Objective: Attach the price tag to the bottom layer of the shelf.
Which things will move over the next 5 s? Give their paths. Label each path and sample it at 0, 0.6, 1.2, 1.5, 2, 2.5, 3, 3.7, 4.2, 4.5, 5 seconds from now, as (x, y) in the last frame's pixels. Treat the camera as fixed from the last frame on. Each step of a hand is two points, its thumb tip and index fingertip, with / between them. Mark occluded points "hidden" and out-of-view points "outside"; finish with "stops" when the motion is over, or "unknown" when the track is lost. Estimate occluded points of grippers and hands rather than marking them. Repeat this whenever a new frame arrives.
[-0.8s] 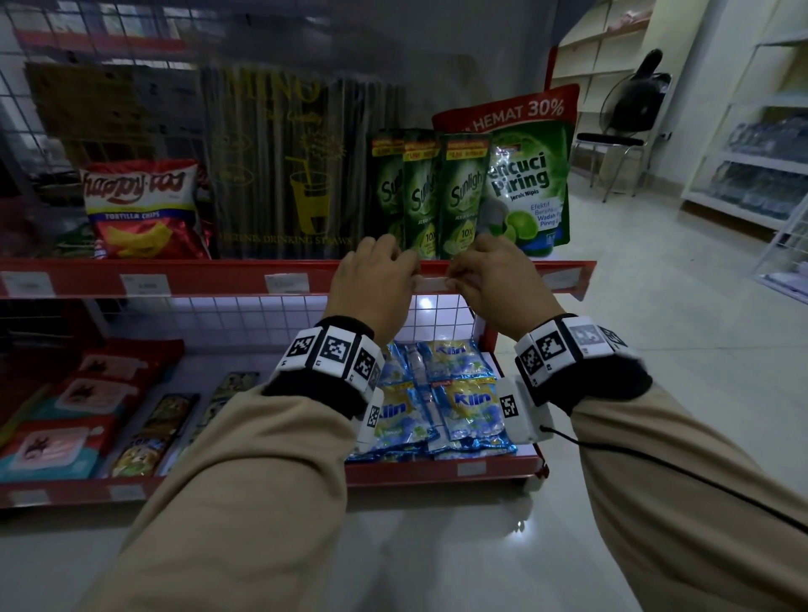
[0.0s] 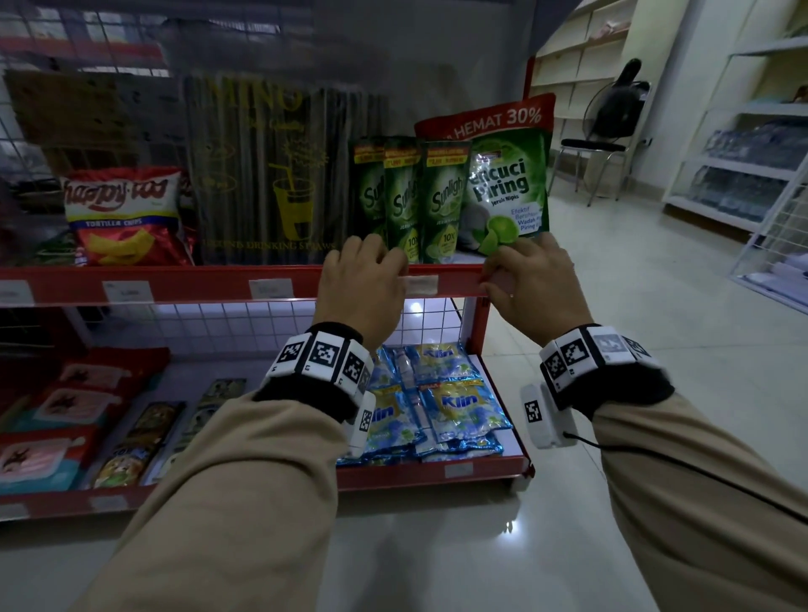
small white price tag: (540, 283) (540, 283) (538, 284) (533, 263) (516, 265) (530, 267) (527, 283) stops
left hand: (399, 276)/(396, 267) (471, 315)/(494, 266) (478, 313)/(498, 272) (493, 292)/(498, 266) (500, 272)/(492, 271) (509, 292)/(506, 274) (506, 288)/(506, 273) (488, 295)/(502, 268) (482, 297)/(501, 269) (493, 303)/(501, 270) (463, 432)/(477, 389)
right hand: (486, 291)/(491, 275) (544, 280)/(540, 267) (534, 282)/(532, 273) (538, 263)/(543, 251) (536, 258)/(530, 252) (551, 262)/(544, 258) (544, 280)/(540, 267) (550, 280)/(545, 269) (559, 279)/(551, 266) (562, 293)/(557, 265) (526, 429)/(519, 404)

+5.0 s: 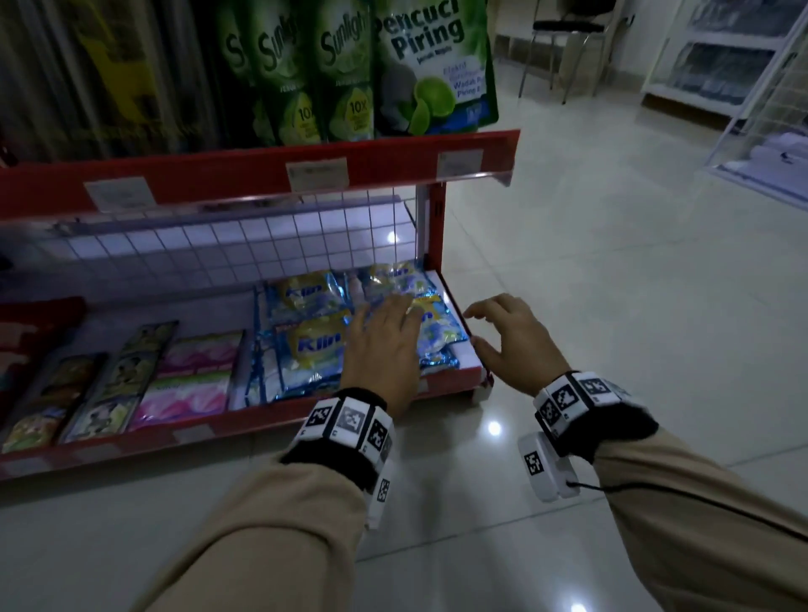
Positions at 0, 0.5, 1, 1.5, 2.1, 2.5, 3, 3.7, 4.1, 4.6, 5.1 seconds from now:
small white price tag: (420, 386) (420, 386) (420, 386) (420, 386) (420, 386) (413, 393) (420, 364) (393, 396) (370, 395) (368, 402) (364, 403)
left hand: (405, 348)/(419, 300) (409, 421)/(417, 374) (393, 425)/(399, 381) (380, 430)/(389, 387) (390, 426)/(400, 388) (394, 428)/(399, 388) (392, 396)/(387, 378) (387, 396)/(382, 393) (346, 409)/(354, 390) (348, 410)/(354, 395) (342, 413)/(348, 390)
right hand: (476, 338)/(468, 312) (458, 412)/(470, 367) (464, 416)/(471, 377) (433, 417)/(429, 384) (446, 419)/(423, 387) (436, 415)/(428, 390) (428, 376)/(428, 358) (410, 384)/(402, 377) (390, 378)/(383, 376) (380, 401)/(379, 391) (385, 396)/(383, 392)

